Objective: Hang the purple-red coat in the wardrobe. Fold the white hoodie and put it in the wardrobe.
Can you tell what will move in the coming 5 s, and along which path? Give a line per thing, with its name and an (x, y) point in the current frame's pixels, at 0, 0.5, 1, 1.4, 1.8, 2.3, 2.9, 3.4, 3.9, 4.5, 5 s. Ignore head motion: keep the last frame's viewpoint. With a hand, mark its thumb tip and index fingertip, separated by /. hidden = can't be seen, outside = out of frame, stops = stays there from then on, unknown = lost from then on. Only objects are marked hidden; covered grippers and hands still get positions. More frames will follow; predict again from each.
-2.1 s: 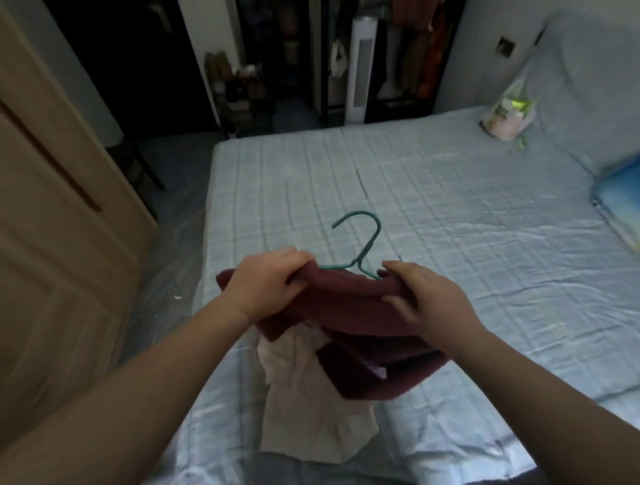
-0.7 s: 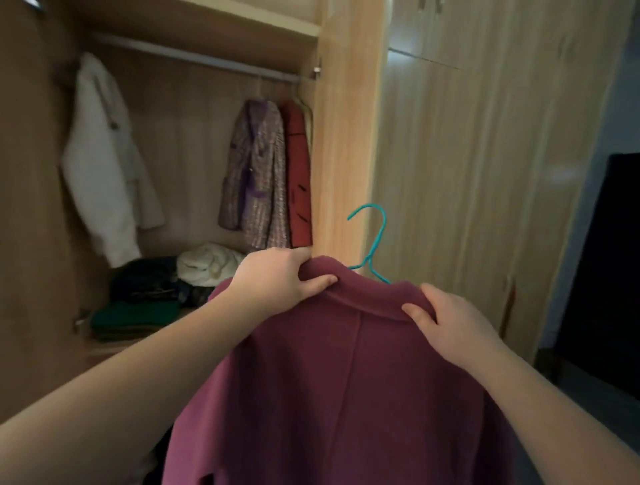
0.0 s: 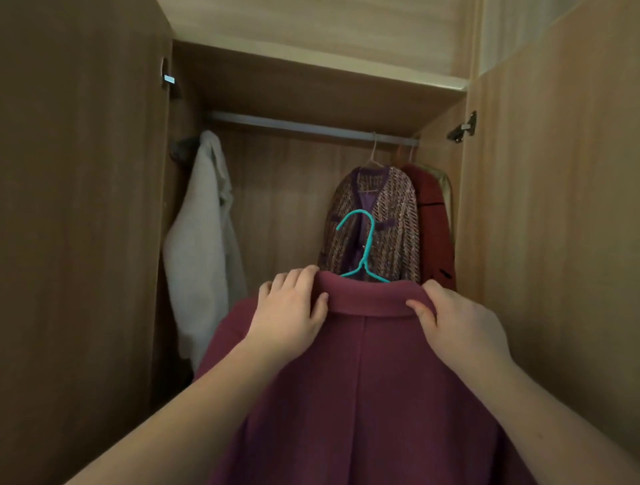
purple-red coat on a teal hanger: (358, 390) (364, 278) (357, 223) (349, 202) (348, 214) (338, 235) (338, 235) hidden hidden hidden hidden
left hand: (325, 295)/(316, 269) (345, 252)/(352, 225) (350, 189)/(352, 169) (344, 168)/(345, 150) (343, 182)/(344, 165) (356, 203)/(358, 180) (535, 450)/(556, 407) outside unknown
right hand: (410, 304)/(427, 303) (379, 226)/(392, 226) (369, 172)/(379, 174) (355, 150)/(364, 151) (353, 164)/(361, 162) (376, 207)/(382, 188) outside unknown

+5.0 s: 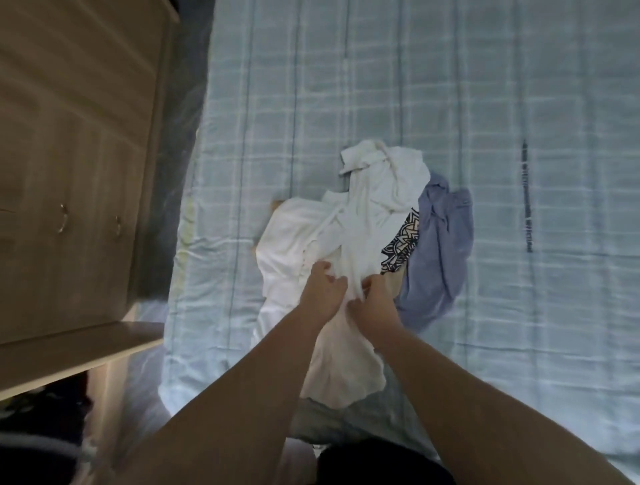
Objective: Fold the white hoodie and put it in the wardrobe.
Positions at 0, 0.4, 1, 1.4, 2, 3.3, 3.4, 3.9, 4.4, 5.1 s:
white sweatshirt (hoodie) with mandala print: (350, 260) (354, 299) outside outside hidden hidden hidden hidden hidden hidden
left hand: (346, 278)/(333, 265) (383, 317)/(380, 303) outside unknown
right hand: (356, 304)/(360, 289) (401, 380)/(388, 360) outside outside unknown

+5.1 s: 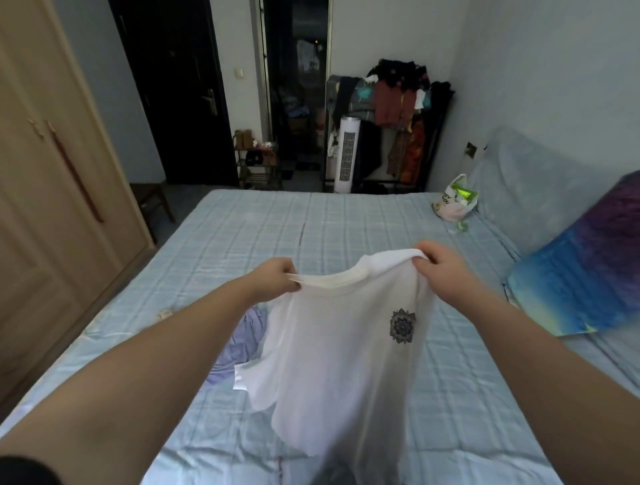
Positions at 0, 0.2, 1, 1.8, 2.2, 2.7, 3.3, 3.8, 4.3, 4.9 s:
white sweatshirt (hoodie) with mandala print: (345, 365) (354, 358) (351, 411) (363, 382) (364, 332) (357, 327) (355, 344) (356, 356) stops
left hand: (298, 285)/(295, 280) (290, 273)/(284, 272) (238, 237)/(238, 247) (292, 252)/(290, 260) (316, 250)/(311, 257) (320, 277)/(316, 279) (321, 294)/(315, 290) (325, 373)/(325, 360) (298, 424)/(285, 423) (290, 428)/(287, 425)
right hand: (416, 259)/(418, 266) (440, 256)/(428, 257) (538, 242)/(529, 256) (476, 279)/(475, 288) (422, 257)/(426, 263) (389, 282)/(393, 282) (384, 298)/(388, 292) (379, 386)/(381, 373) (413, 420)/(419, 428) (426, 438)/(439, 433)

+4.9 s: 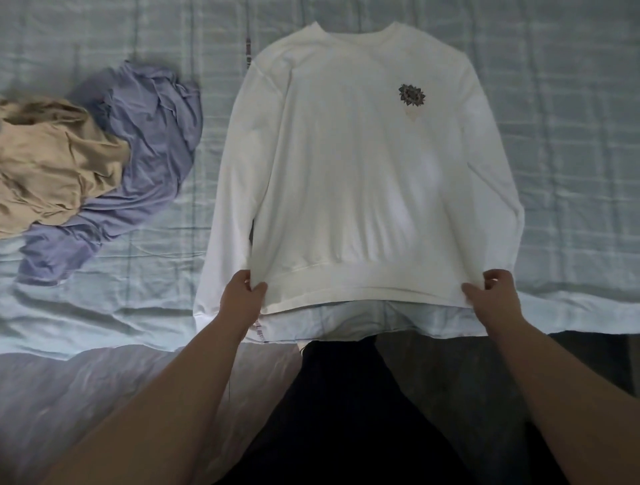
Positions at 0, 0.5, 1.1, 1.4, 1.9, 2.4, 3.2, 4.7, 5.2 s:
white sweatshirt (hoodie) with mandala print: (362, 175) (367, 170) (411, 157) (520, 125) (504, 145) (533, 123) (512, 126) (367, 136) (362, 147)
left hand: (263, 285)/(260, 277) (315, 264)/(313, 236) (533, 232)/(515, 235) outside (638, 218)/(628, 203) (624, 199)/(635, 198) (638, 175)/(629, 151) (292, 97)/(288, 92) (237, 155)/(239, 135)
right hand: (465, 286)/(484, 277) (494, 266)/(500, 260) (531, 243)/(539, 244) outside outside outside outside (338, 114)/(342, 93) (295, 141)/(291, 116)

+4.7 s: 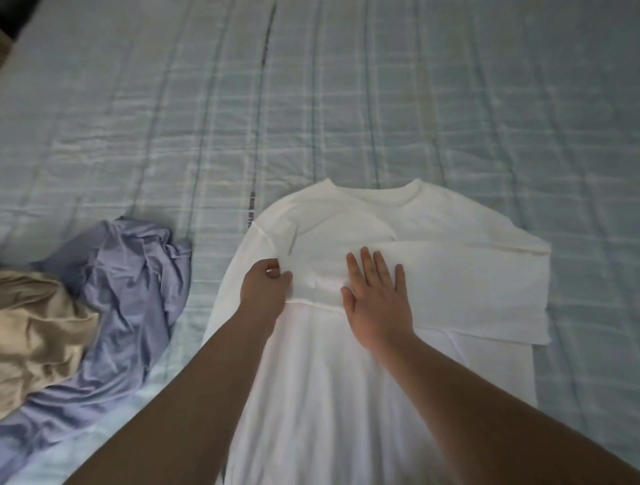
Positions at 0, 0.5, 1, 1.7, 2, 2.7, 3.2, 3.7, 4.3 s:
white sweatshirt (hoodie) with mandala print: (385, 340) (378, 358) (347, 358) (234, 349) (177, 360) (139, 375) (239, 370) (356, 348) (375, 332)
left hand: (290, 275)/(288, 265) (211, 363)/(216, 338) outside outside/(4, 418) outside outside (37, 416)/(57, 389) (251, 349)/(225, 296) (377, 301)/(382, 245)
right hand: (349, 290)/(354, 259) (290, 340)/(288, 302) (198, 426)/(196, 385) (97, 373)/(119, 333) (93, 368)/(116, 327) (32, 398)/(28, 386) (16, 408)/(66, 378) (284, 278)/(280, 296) (487, 246)/(485, 254)

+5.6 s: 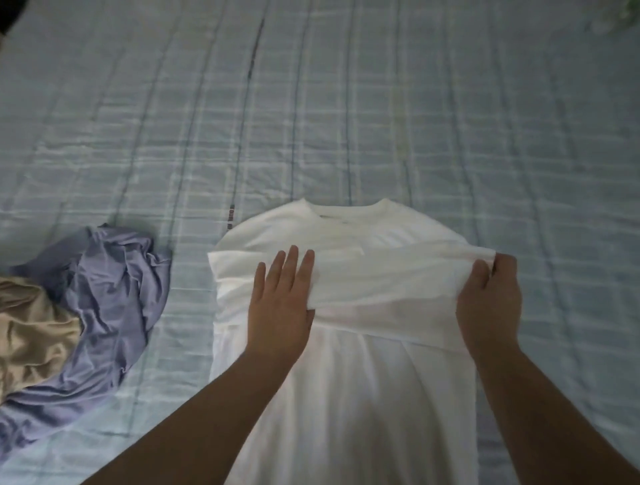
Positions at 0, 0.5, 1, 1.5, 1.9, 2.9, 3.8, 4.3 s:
white sweatshirt (hoodie) with mandala print: (350, 340) (346, 349) (346, 349) (351, 361) (346, 399) (349, 320) (348, 295) (348, 295)
left hand: (306, 308)/(306, 252) (328, 335)/(327, 286) (247, 455)/(253, 410) outside outside (217, 268)/(228, 260) (274, 294)/(278, 265) (273, 312)/(272, 283)
right hand: (484, 263)/(484, 264) (472, 300)/(488, 293) outside/(482, 477) outside outside (499, 284)/(497, 275) (421, 299)/(426, 271) (423, 322)/(432, 293)

